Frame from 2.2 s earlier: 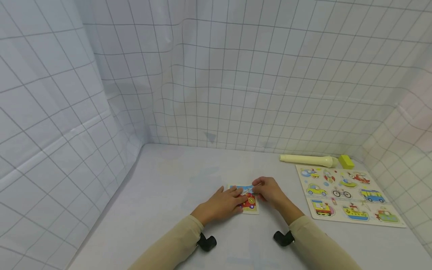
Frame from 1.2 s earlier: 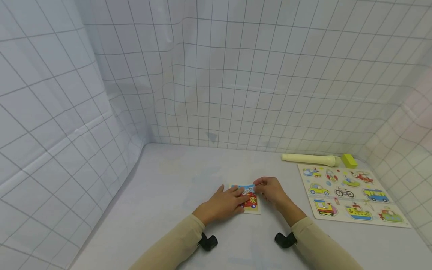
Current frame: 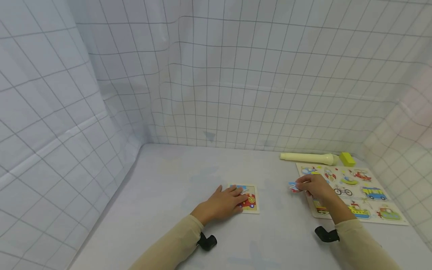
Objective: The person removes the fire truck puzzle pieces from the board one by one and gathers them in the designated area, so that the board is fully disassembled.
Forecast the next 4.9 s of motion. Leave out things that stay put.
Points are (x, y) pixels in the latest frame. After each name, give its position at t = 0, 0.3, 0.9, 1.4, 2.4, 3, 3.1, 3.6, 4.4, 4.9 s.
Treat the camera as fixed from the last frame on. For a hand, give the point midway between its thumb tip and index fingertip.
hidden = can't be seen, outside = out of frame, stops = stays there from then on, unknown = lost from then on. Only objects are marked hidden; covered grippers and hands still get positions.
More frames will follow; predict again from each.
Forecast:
red puzzle piece with yellow hose reel: (252, 200) (252, 200) (252, 200) (252, 200) (251, 198) (254, 196) (261, 194) (298, 204) stops
right hand: (287, 184) (290, 190) (285, 186) (257, 187) (246, 195) (251, 190) (257, 189) (292, 200) (289, 196) (273, 188)

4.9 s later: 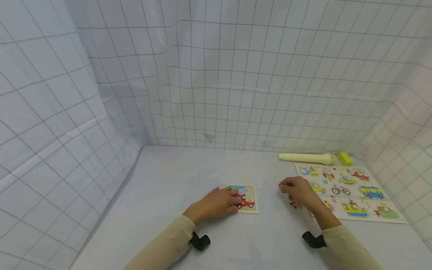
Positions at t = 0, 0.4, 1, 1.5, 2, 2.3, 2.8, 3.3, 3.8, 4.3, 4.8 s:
corner puzzle piece with rear wheel: (252, 207) (252, 207) (251, 206) (250, 205) (257, 203) (277, 209) (300, 217) stops
right hand: (272, 187) (253, 195) (245, 203) (246, 203) (253, 199) (272, 203) (295, 214) (296, 214) (284, 203) (259, 189) (241, 189)

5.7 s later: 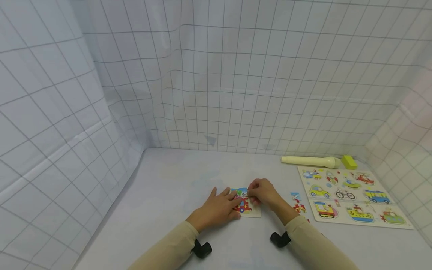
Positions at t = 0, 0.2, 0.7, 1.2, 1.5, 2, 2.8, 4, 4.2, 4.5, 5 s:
blue and green edge puzzle piece: (243, 192) (244, 191) (271, 185) (284, 194) stops
red puzzle piece with blue window: (245, 202) (245, 202) (245, 202) (245, 202) (245, 202) (245, 202) (244, 202) (275, 198) (285, 199) (290, 206) (286, 208)
left hand: (234, 207) (235, 207) (235, 209) (235, 209) (235, 209) (235, 209) (235, 216) stops
right hand: (241, 192) (242, 190) (270, 184) (282, 193) (282, 193) (259, 190) (240, 198) (269, 194) (280, 195) (285, 202) (281, 201)

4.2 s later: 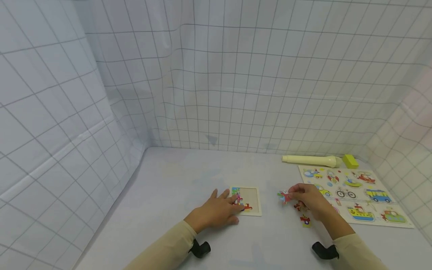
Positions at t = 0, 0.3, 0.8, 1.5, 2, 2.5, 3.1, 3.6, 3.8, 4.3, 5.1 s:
edge puzzle piece with front wheel: (246, 209) (246, 209) (246, 209) (246, 209) (245, 209) (245, 208) (244, 208) (246, 207) (254, 206) (284, 205) (290, 220)
left hand: (235, 214) (235, 214) (235, 214) (232, 206) (231, 200) stops
right hand: (280, 194) (285, 201) (281, 199) (253, 199) (245, 205) (244, 208) (243, 208) (243, 204) (252, 203) (282, 205) (288, 221)

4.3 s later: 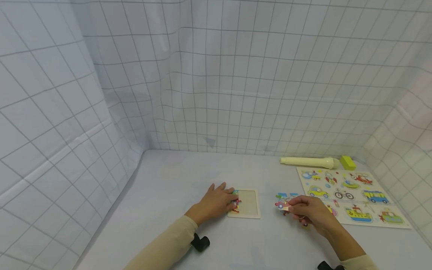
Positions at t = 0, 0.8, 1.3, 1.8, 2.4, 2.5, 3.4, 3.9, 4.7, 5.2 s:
edge puzzle piece with front wheel: (283, 206) (288, 222) stops
green and blue corner puzzle piece: (236, 192) (236, 192) (236, 192) (236, 192) (236, 192) (236, 192) (235, 193) (234, 193) (268, 190) (267, 193)
left hand: (230, 202) (230, 202) (230, 202) (229, 202) (229, 211) stops
right hand: (281, 207) (286, 223) (280, 197) (247, 191) (234, 193) (233, 194) (231, 196) (231, 196) (264, 191) (264, 192)

